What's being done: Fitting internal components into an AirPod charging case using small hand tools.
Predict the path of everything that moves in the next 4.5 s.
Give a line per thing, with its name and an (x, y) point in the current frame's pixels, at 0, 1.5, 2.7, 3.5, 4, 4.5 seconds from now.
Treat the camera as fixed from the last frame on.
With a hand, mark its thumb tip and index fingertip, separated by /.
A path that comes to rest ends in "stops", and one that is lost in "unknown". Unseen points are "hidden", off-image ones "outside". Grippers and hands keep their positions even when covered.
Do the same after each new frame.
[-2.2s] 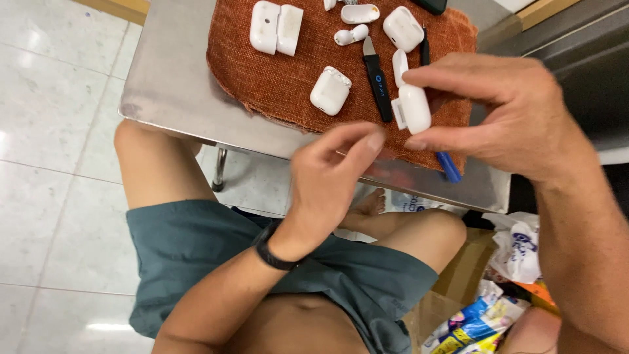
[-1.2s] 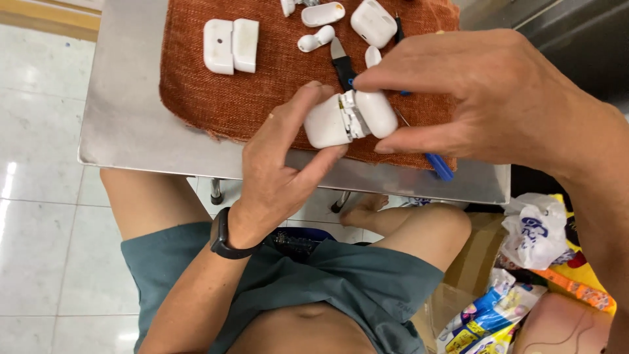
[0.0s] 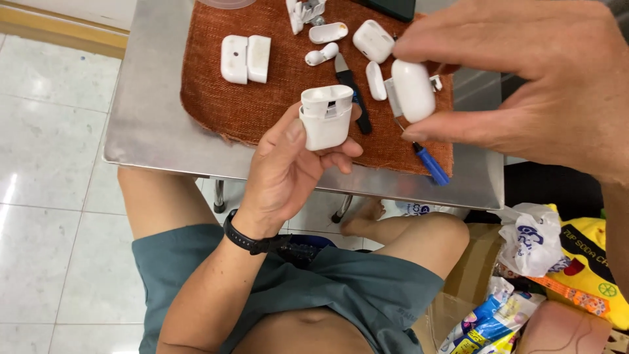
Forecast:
white AirPods case body: (326, 118) (346, 145) (348, 149) (349, 152) (342, 147) (349, 150)
white AirPods case lid with metal hinge: (413, 90) (381, 130) (384, 136) (386, 144) (388, 142) (397, 145)
left hand: (303, 128)/(335, 98) (354, 142)/(350, 117) (364, 150)/(350, 133) (368, 157)/(346, 132) (369, 165)/(370, 147) (377, 169)/(375, 155)
right hand: (397, 125)/(407, 50) (377, 128)/(372, 113) (374, 149)/(371, 117) (379, 163)/(373, 125) (384, 167)/(375, 119) (391, 174)/(388, 114)

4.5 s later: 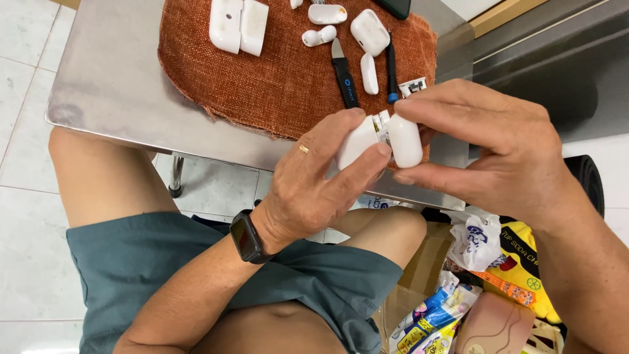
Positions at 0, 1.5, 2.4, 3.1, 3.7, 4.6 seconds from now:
white AirPods case body: (361, 141) (373, 162) (372, 146) (369, 144) (369, 152) (371, 155)
white AirPods case lid with metal hinge: (405, 141) (405, 139) (405, 125) (400, 124) (399, 134) (405, 141)
left hand: (377, 164)/(383, 149) (385, 166)/(376, 135) (384, 158)/(383, 115) (374, 160)/(377, 110) (387, 170)/(390, 119) (394, 177)/(397, 127)
right hand: (393, 170)/(401, 107) (414, 162)/(403, 103) (422, 139)/(403, 95) (412, 138)/(401, 98) (412, 142)/(402, 109) (424, 153)/(411, 118)

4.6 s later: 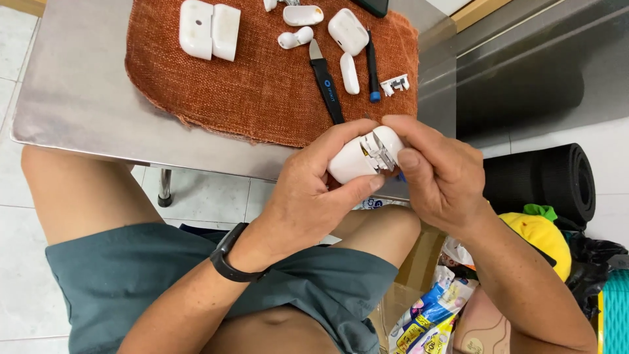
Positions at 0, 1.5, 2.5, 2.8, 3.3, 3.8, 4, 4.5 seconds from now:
white AirPods case body: (354, 160) (361, 155) (358, 151) (357, 152) (368, 153) (370, 153) (371, 157) (375, 163)
white AirPods case lid with metal hinge: (387, 145) (388, 132) (382, 136) (381, 136) (390, 130) (392, 134) (392, 139) (396, 146)
left hand: (378, 182)/(378, 131) (381, 165)/(387, 119) (376, 160)/(380, 129) (379, 159)/(379, 131) (391, 159)/(388, 123) (389, 159)/(386, 124) (387, 166)/(387, 126) (395, 176)/(397, 136)
right hand: (406, 156)/(393, 121) (411, 147)/(390, 116) (396, 150)/(388, 120) (393, 154)/(387, 122) (408, 146)/(400, 117) (405, 155)/(402, 120) (402, 160)/(406, 129) (399, 168)/(412, 139)

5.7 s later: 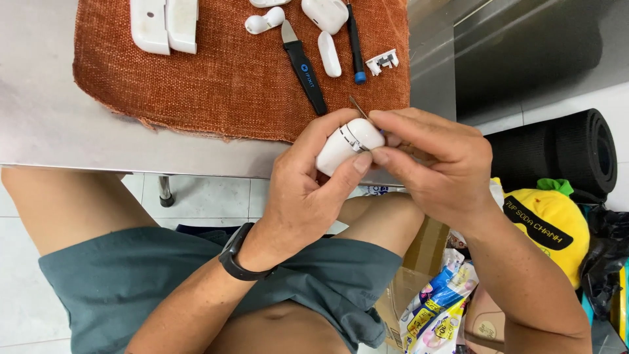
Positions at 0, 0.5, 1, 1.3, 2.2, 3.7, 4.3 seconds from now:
white AirPods case body: (337, 150) (331, 133) (346, 144) (344, 147) (337, 126) (364, 144) (348, 141)
white AirPods case lid with metal hinge: (366, 134) (368, 115) (409, 118) (404, 136) (383, 103) (405, 125) (382, 123)
left hand: (363, 157)/(356, 117) (358, 144)/(348, 99) (343, 138)/(358, 116) (338, 140)/(355, 123) (325, 138)/(338, 91) (371, 156)/(376, 91) (360, 146)/(354, 97)
right hand: (372, 149)/(376, 116) (370, 131)/(380, 101) (406, 128)/(418, 97) (407, 152)/(435, 96) (395, 114)/(381, 84) (407, 128)/(416, 116) (391, 125)/(394, 119)

